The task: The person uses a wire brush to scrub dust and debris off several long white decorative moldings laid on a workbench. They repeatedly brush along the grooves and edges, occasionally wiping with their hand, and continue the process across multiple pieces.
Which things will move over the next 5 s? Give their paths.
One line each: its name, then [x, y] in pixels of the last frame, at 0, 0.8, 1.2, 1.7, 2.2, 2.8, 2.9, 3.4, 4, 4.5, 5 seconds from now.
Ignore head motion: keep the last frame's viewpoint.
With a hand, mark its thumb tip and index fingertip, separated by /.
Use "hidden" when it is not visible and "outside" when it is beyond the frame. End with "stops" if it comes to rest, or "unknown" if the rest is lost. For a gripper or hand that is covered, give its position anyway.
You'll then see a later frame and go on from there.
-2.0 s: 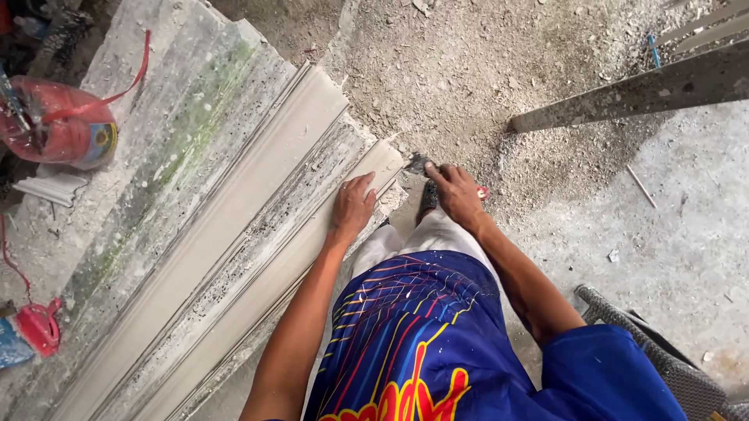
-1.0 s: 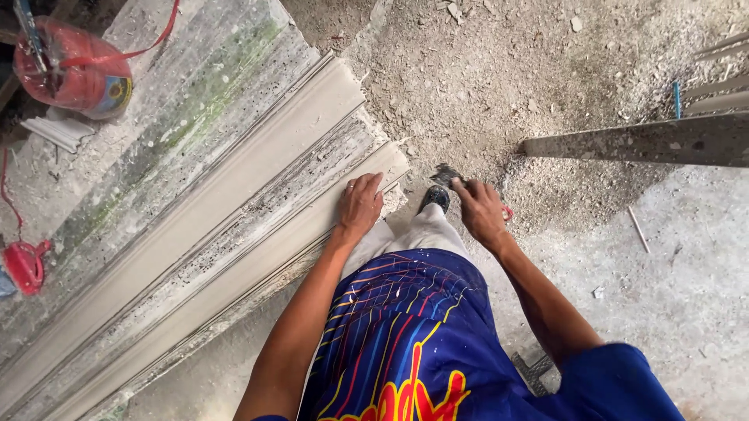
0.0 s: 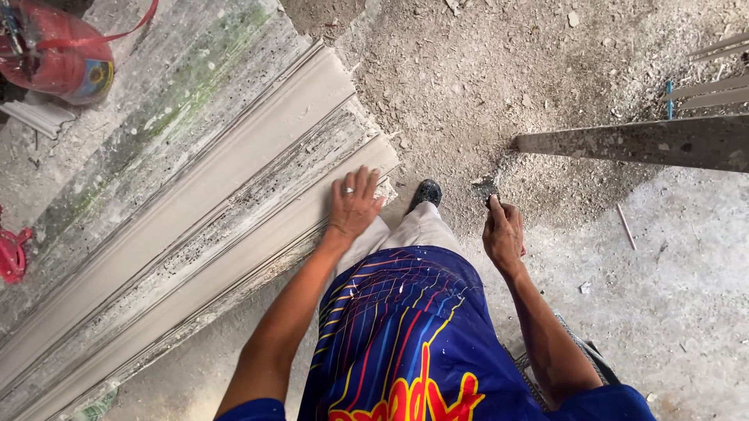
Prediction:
metal scraper with red-tipped handle: [490, 199] [492, 198] [481, 190] [412, 220] [348, 251] [246, 331] [232, 332] [120, 316] [52, 360] [1, 399] outside
left hand: [382, 192]/[374, 169] [397, 193]/[384, 160] [400, 191]/[384, 160] [313, 279]/[294, 259] [291, 315]/[276, 301] [197, 343]/[213, 329] [187, 335]/[207, 319] [163, 419]/[173, 405] outside outside outside
right hand: [489, 214]/[489, 200] [491, 215]/[490, 198] [484, 206]/[482, 190] [420, 235]/[413, 222] [349, 248]/[346, 252] [245, 332]/[252, 329] [230, 337]/[238, 327] [129, 321]/[119, 314] [59, 361]/[59, 359] [6, 398]/[5, 397] outside

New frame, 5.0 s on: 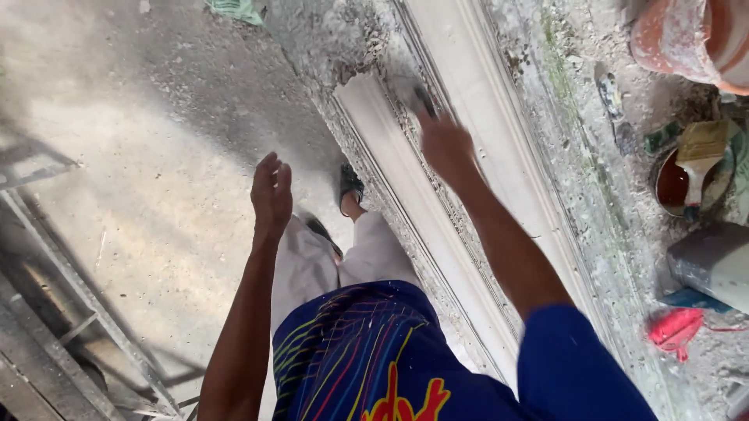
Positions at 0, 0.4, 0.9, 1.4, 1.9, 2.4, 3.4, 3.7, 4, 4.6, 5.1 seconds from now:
metal scraper with red-tipped handle: [421, 102] [460, 224] [407, 114] [388, 83] [476, 254] [543, 378] outside outside outside outside outside
left hand: [284, 165]/[273, 155] [315, 164]/[306, 155] [251, 195]/[241, 188] [293, 211]/[282, 200] [365, 277]/[356, 260] [480, 385]/[471, 366] outside outside outside outside outside
right hand: [426, 134]/[420, 111] [462, 230]/[461, 218] [412, 120]/[411, 122] [393, 81]/[388, 83] [483, 258]/[475, 262] [550, 384]/[539, 378] outside outside outside outside outside

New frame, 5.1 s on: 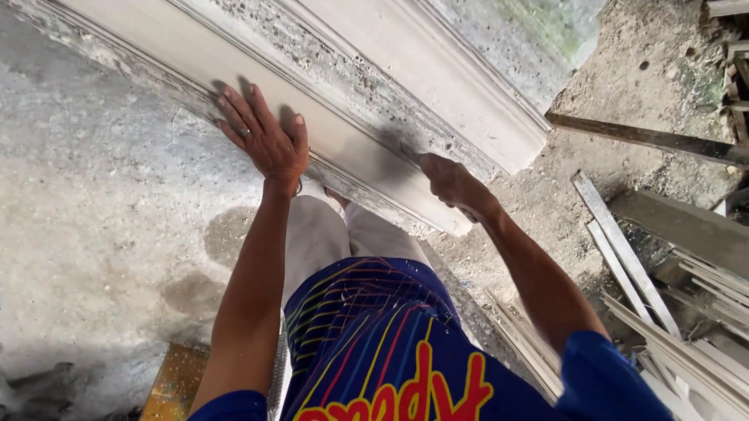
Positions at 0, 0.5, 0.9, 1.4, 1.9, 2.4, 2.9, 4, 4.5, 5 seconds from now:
metal scraper with red-tipped handle: [414, 157] [468, 186] [515, 242] [440, 170] [344, 91] [353, 107] [318, 81] outside outside outside
left hand: [301, 111]/[250, 83] [293, 114]/[247, 83] [299, 116]/[248, 90] [266, 111]/[205, 97] [252, 108]/[196, 83] [235, 113]/[191, 85] outside outside outside unknown
right hand: [431, 161]/[418, 162] [476, 196]/[467, 187] [525, 249]/[522, 244] [437, 185]/[440, 180] [356, 111]/[354, 105] [362, 127]/[352, 116] [325, 92]/[318, 87] outside outside outside

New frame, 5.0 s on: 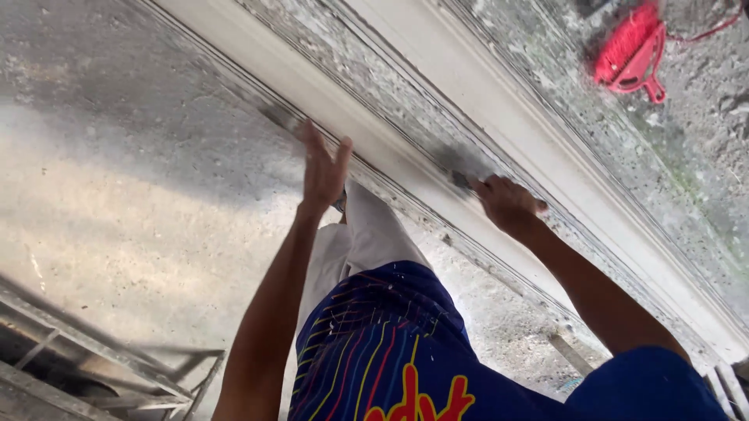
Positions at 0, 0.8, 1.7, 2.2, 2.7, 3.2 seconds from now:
metal scraper with red-tipped handle: [468, 182] [303, 53] outside outside outside outside
left hand: [352, 138]/[309, 119] outside outside outside outside outside
right hand: [478, 189]/[468, 176] [320, 65]/[306, 46] outside outside outside outside

